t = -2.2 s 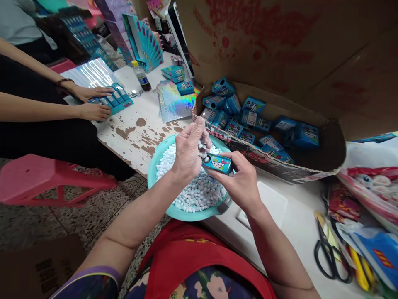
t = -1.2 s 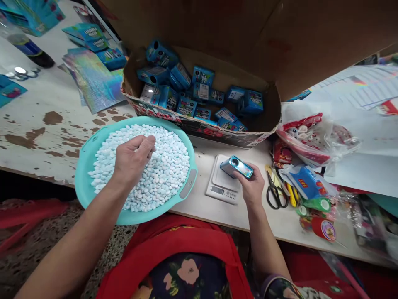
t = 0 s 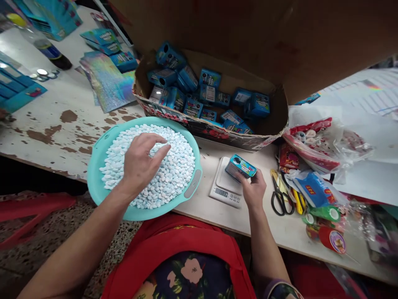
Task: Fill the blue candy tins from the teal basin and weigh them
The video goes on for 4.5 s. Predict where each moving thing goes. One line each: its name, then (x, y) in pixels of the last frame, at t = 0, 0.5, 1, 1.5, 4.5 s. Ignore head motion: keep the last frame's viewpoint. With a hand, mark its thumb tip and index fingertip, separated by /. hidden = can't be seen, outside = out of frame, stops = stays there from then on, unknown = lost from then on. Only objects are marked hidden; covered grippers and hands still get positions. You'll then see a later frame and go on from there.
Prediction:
blue candy tin: (241, 169) (202, 160) (205, 158) (240, 165) (30, 92)
blue candy tin: (162, 76) (162, 76) (162, 76) (162, 76) (176, 67)
left hand: (171, 146)/(170, 144) (175, 142)/(187, 141) (179, 143)/(187, 142) (173, 141)/(177, 138) (139, 145)/(140, 135)
right hand: (237, 173)/(244, 167) (211, 164)/(205, 154) (213, 165)/(207, 153) (240, 168)/(250, 162) (171, 64)/(174, 47)

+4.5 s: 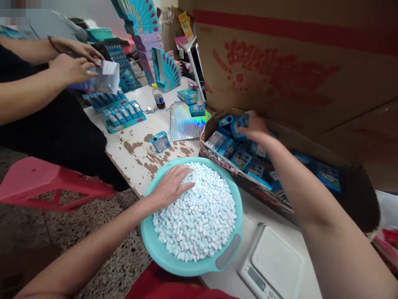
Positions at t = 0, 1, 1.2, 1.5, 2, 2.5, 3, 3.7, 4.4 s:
blue candy tin: (240, 126) outside outside outside outside outside outside (205, 298) (200, 225)
left hand: (194, 184)/(195, 173) (203, 187)/(203, 184) (203, 187)/(202, 181) (202, 186)/(203, 178) (201, 186)/(203, 182) (202, 187)/(201, 185) (202, 188)/(202, 186) (204, 176)/(201, 182) (215, 180)/(210, 183)
right hand: (238, 125)/(244, 114) outside/(303, 277) outside outside outside/(259, 292) outside outside (199, 286)/(220, 282) (190, 212)/(203, 210)

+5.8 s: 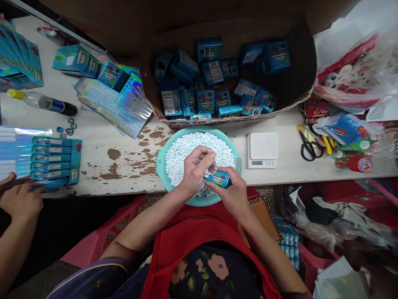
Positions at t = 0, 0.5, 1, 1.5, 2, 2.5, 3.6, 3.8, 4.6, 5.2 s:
blue candy tin: (218, 178) (219, 187) (225, 190) (234, 186) (216, 186) (214, 183) (215, 183) (215, 182) (219, 183) (223, 179)
left hand: (214, 154)/(213, 158) (209, 159)/(213, 164) (203, 144)/(205, 149) (215, 158)/(210, 161) (202, 159)/(203, 164) (205, 153)/(204, 163) (205, 161)/(205, 170) (214, 160)/(211, 171) (213, 157)/(210, 167) (215, 149)/(219, 170)
right hand: (207, 181)/(214, 170) (208, 189)/(215, 177) (217, 197)/(225, 182) (227, 190)/(235, 179) (207, 190)/(214, 177) (203, 187)/(210, 174) (203, 189)/(213, 173) (203, 189)/(211, 173) (212, 194)/(219, 174) (216, 184)/(224, 168)

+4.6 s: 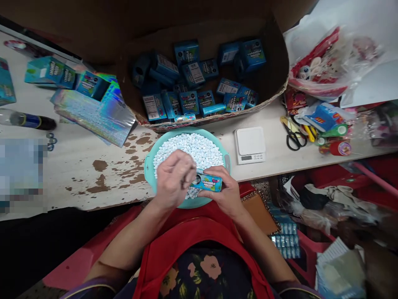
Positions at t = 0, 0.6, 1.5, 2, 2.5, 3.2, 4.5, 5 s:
blue candy tin: (207, 182) (212, 178) (248, 164) (260, 139) (260, 139) (261, 141) (212, 171) (196, 160)
left hand: (191, 156)/(191, 167) (192, 148)/(201, 170) (183, 141)/(184, 147) (195, 150)/(194, 153) (201, 146)/(200, 149) (203, 154)/(196, 159) (185, 152)/(204, 146) (183, 169)/(184, 143)
right hand: (199, 194)/(205, 173) (203, 183)/(209, 167) (243, 167)/(252, 155) (272, 147)/(279, 141) (274, 173)/(274, 173) (259, 142)/(269, 135) (205, 174)/(210, 163) (196, 168)/(200, 154)

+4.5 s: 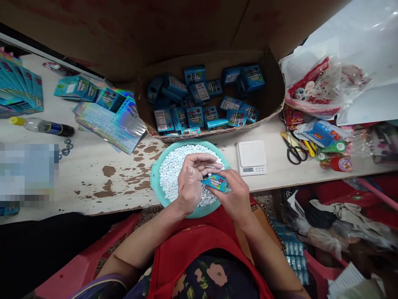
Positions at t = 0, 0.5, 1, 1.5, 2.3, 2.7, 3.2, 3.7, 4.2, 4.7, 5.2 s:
blue candy tin: (215, 182) (200, 171) (112, 165) (102, 165) stops
blue candy tin: (217, 124) (217, 124) (217, 124) (221, 108) (225, 190) (220, 179) (227, 188) (214, 189) (207, 190) (206, 189) (209, 187)
left hand: (192, 164)/(208, 159) (187, 178)/(190, 155) (126, 169)/(107, 169) (122, 167)/(106, 165) (219, 191)/(220, 160) (202, 167)/(200, 153) (203, 165)/(196, 161) (194, 164)/(194, 169) (191, 163)/(191, 173) (195, 162)/(194, 166) (195, 162)/(195, 166)
right hand: (208, 184)/(213, 174) (200, 178)/(204, 165) (216, 121)/(218, 109) (216, 113)/(223, 108) (229, 169)/(215, 167) (215, 183)/(220, 170) (220, 189)/(226, 182) (207, 193)/(214, 184) (199, 192)/(204, 184) (199, 193)/(203, 183) (203, 192)/(206, 182)

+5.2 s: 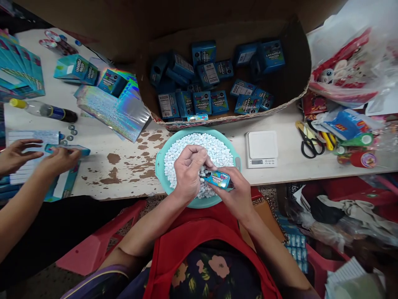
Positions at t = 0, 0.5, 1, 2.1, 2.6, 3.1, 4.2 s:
blue candy tin: (216, 179) (218, 181) (230, 182) (212, 183) (214, 179) (214, 181) (210, 179)
left hand: (206, 150)/(205, 155) (211, 162)/(212, 164) (217, 153)/(213, 147) (200, 154)/(198, 163) (200, 147)/(200, 156) (200, 149)/(201, 159) (192, 152)/(195, 161)
right hand: (211, 184)/(215, 173) (210, 184)/(214, 173) (224, 189)/(232, 177) (209, 185)/(213, 175) (208, 183)/(212, 172) (209, 183)/(213, 173) (203, 180)/(209, 171)

